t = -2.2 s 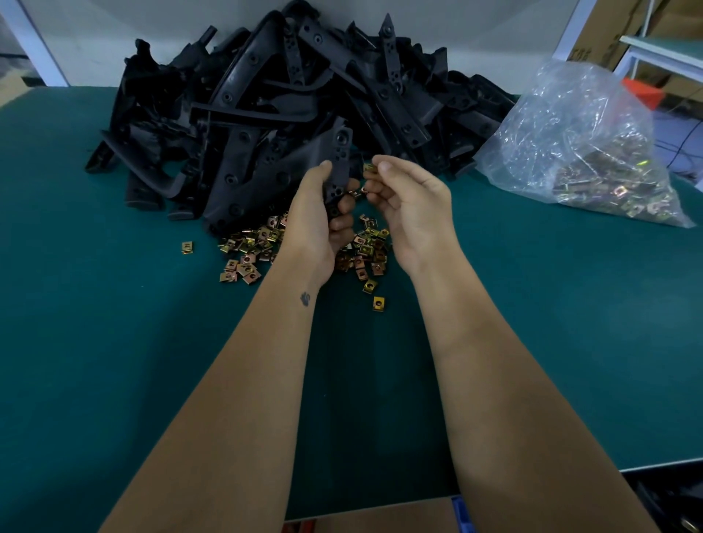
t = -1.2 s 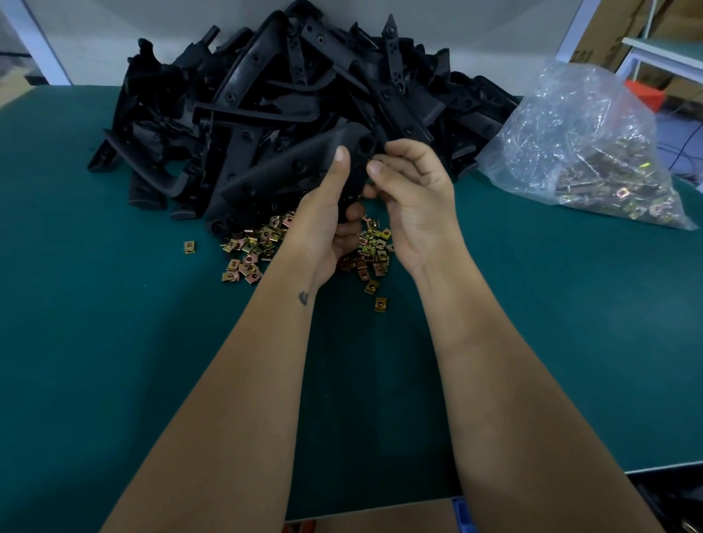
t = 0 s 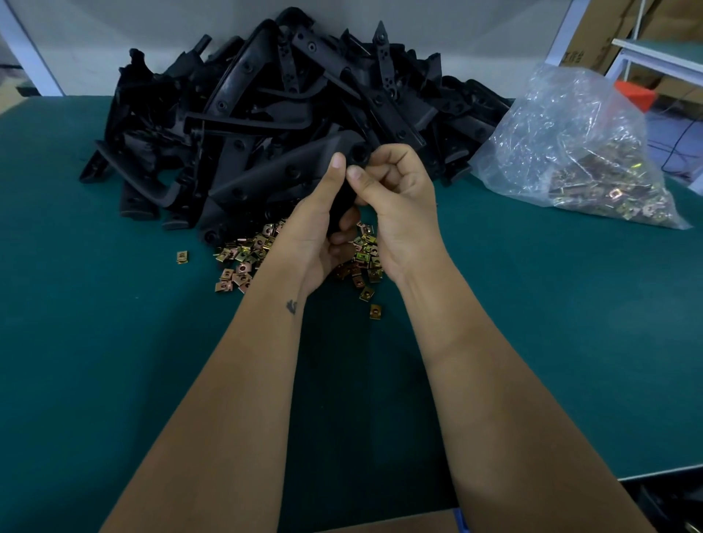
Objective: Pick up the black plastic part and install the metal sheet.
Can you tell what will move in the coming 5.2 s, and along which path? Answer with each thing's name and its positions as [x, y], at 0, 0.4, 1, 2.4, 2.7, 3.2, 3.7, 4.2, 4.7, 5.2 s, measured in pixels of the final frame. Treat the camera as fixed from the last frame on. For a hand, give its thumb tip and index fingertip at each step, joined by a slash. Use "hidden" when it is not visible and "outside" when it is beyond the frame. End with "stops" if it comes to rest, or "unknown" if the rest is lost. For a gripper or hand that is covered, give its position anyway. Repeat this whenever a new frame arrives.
black plastic bracket: [292, 174] [291, 173] [315, 170] [251, 178] [254, 177] [276, 181] [281, 177] [286, 175] [290, 176] [294, 172]
brass metal clip: hidden hidden [374, 160] [302, 155] [303, 151] [325, 159] [326, 144] [337, 142] [344, 143] [354, 145]
brass metal clip: hidden hidden hidden [364, 218] [349, 200] [361, 180] [359, 184] [351, 184] [354, 182] [356, 187]
left hand: [340, 153]/[369, 194] [341, 155]/[371, 195] [354, 181]/[367, 189] [298, 183]/[305, 175] [319, 189]/[316, 187] [344, 196]/[340, 189] [325, 185]/[338, 185] [333, 183]/[343, 183] [337, 183]/[349, 184] [343, 186]/[354, 187]
right hand: [349, 175]/[367, 165] [351, 171]/[363, 152] [354, 165]/[361, 169] [346, 219]/[339, 218] [357, 202]/[364, 202] [354, 194]/[356, 168] [365, 187]/[355, 183] [360, 191]/[352, 182] [360, 187]/[354, 180] [354, 190]/[350, 189]

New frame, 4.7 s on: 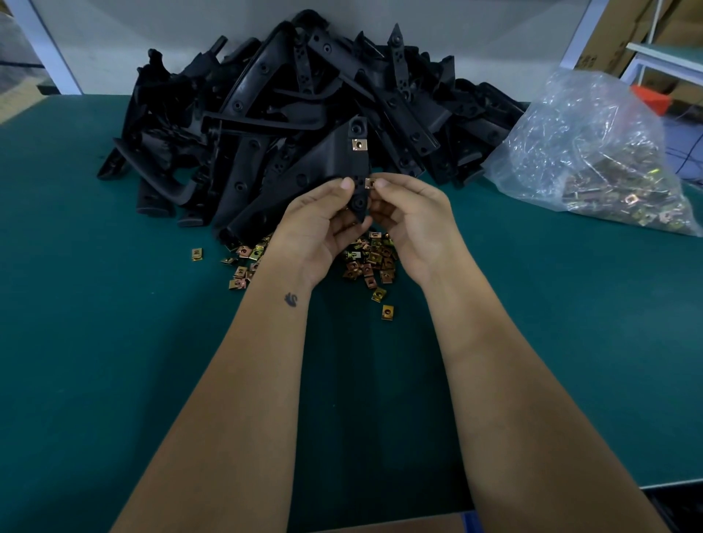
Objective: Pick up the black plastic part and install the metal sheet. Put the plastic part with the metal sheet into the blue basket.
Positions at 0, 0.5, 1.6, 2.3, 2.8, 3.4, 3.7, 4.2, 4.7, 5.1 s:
black plastic bracket: [305, 176] [309, 172] [373, 167] [358, 163] [351, 159] [314, 177] [339, 174] [554, 180] outside outside
brass metal clip: [359, 144] [370, 147] [405, 144] [385, 142] [375, 135] [272, 115] [292, 135] [488, 157] outside hidden
brass metal clip: [368, 184] [370, 188] [411, 178] [401, 175] [393, 168] [241, 142] [274, 164] [482, 195] outside hidden
left hand: [351, 184]/[364, 185] [358, 187]/[368, 188] [339, 160]/[353, 153] [343, 187]/[329, 156] [339, 185]/[322, 154] [299, 163]/[284, 172] [307, 170]/[298, 164] [516, 198]/[515, 194] outside outside
right hand: [374, 188]/[369, 181] [368, 191]/[364, 190] [412, 172]/[403, 180] [381, 171]/[390, 181] [379, 169]/[391, 160] [362, 185]/[365, 183] [384, 162]/[381, 164] [524, 192]/[516, 191] outside outside

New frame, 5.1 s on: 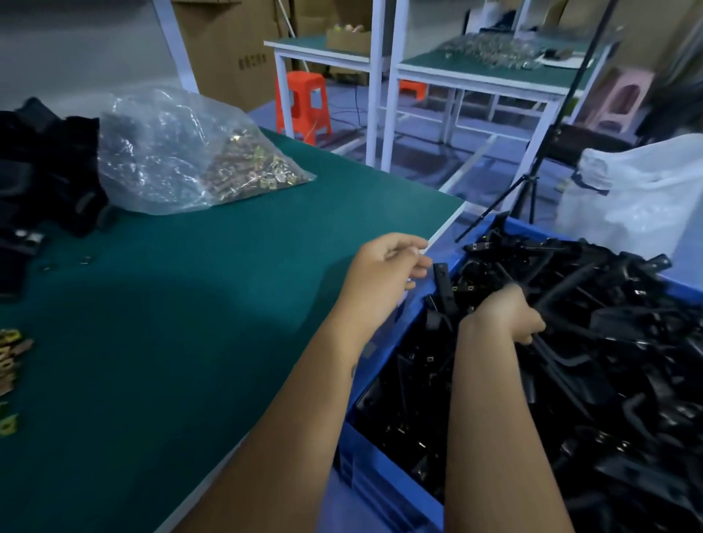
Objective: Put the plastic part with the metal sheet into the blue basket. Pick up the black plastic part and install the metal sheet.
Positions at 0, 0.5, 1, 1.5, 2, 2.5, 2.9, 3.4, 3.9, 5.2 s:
left hand: [408, 251]/[429, 248] [95, 253]/[90, 227] outside outside outside outside outside outside outside outside
right hand: [508, 284]/[522, 298] [129, 203]/[136, 170] outside [68, 247]/[59, 229] outside outside outside outside outside outside

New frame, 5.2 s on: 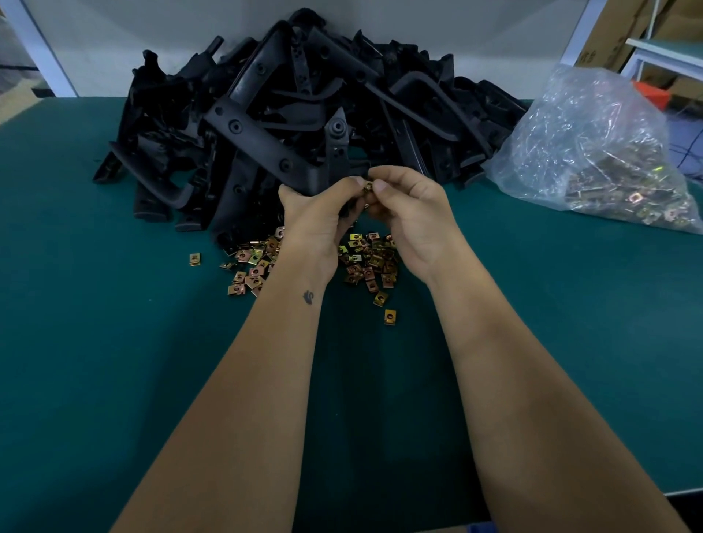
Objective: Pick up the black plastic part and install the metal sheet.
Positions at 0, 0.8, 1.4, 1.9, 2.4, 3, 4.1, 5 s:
black plastic bracket: [286, 163] [276, 166] [272, 166] [317, 158] [315, 155] [324, 154] [325, 155] [327, 149]
brass metal clip: [368, 185] [358, 187] [359, 179] [379, 166] [384, 168] [378, 175] hidden hidden
left hand: [360, 187]/[329, 180] [350, 182]/[309, 176] [347, 175]/[314, 170] [379, 187]/[347, 171] [379, 195]/[348, 170] [390, 203]/[352, 165] [391, 210]/[353, 166] [394, 208]/[352, 156]
right hand: [375, 190]/[367, 179] [357, 198]/[361, 189] [364, 189]/[361, 181] [384, 177]/[381, 174] [383, 178]/[382, 175] [380, 181]/[382, 185] [377, 187]/[387, 197] [376, 182]/[405, 197]

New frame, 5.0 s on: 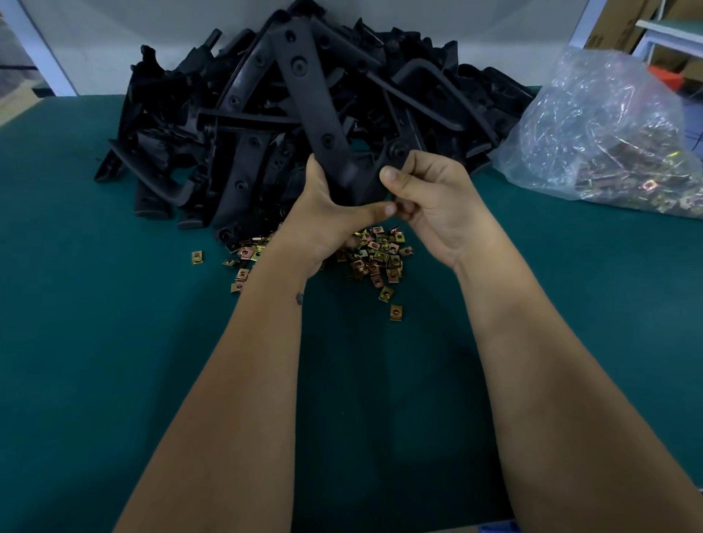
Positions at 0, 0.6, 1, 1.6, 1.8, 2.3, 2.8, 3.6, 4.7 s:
black plastic bracket: [328, 141] [319, 137] [318, 138] [312, 140] [259, 149] [253, 153] [289, 144] [307, 145] [289, 146]
brass metal clip: hidden hidden [388, 151] [382, 146] [319, 128] [309, 127] [352, 135] [368, 128] [347, 131]
brass metal clip: hidden hidden hidden hidden hidden hidden [378, 175] [384, 165] [360, 172]
left hand: [398, 200]/[354, 148] [397, 180]/[345, 149] [388, 186]/[322, 147] [386, 174]/[334, 153] [345, 148]/[285, 157] [322, 154]/[279, 167] [354, 173]/[326, 160] [357, 169]/[350, 144] [336, 174]/[337, 156]
right hand: [380, 174]/[409, 190] [375, 154]/[377, 174] [363, 149]/[377, 180] [373, 148]/[365, 170] [373, 162]/[360, 164] [350, 227]/[352, 222] [376, 177]/[382, 162] [387, 165]/[384, 160] [367, 173]/[361, 167]

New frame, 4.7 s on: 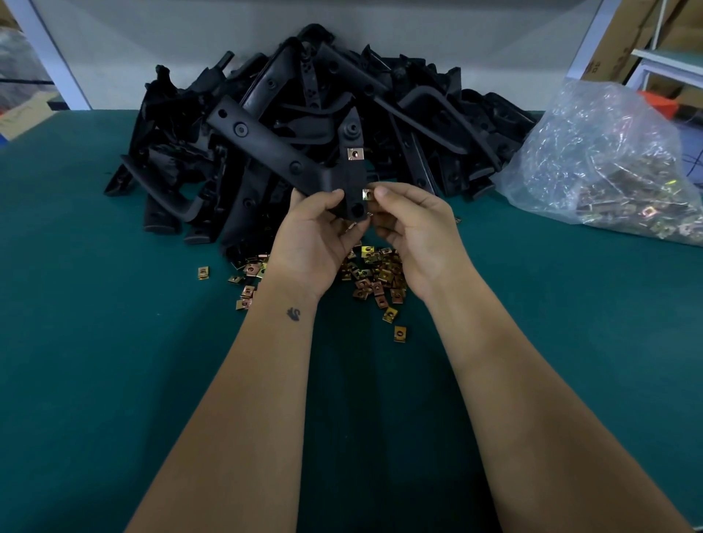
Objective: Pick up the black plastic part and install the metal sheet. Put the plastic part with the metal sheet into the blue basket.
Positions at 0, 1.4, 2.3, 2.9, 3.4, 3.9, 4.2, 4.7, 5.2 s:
black plastic bracket: [298, 167] [303, 174] [307, 183] [340, 185] [379, 188] [517, 228] outside hidden hidden
brass metal clip: [355, 154] [366, 155] [366, 149] [384, 143] [407, 135] hidden hidden hidden hidden
brass metal clip: [367, 194] [372, 194] [381, 185] [404, 176] [438, 151] hidden hidden hidden hidden
left hand: [343, 195]/[343, 177] [359, 199]/[349, 180] [356, 194]/[363, 183] [307, 174]/[314, 166] [346, 181]/[361, 192] [477, 212]/[495, 234] outside outside outside
right hand: [373, 195]/[368, 189] [353, 195]/[370, 206] [370, 188]/[379, 184] [395, 178]/[398, 172] [414, 182]/[415, 196] [522, 223]/[529, 228] outside unknown

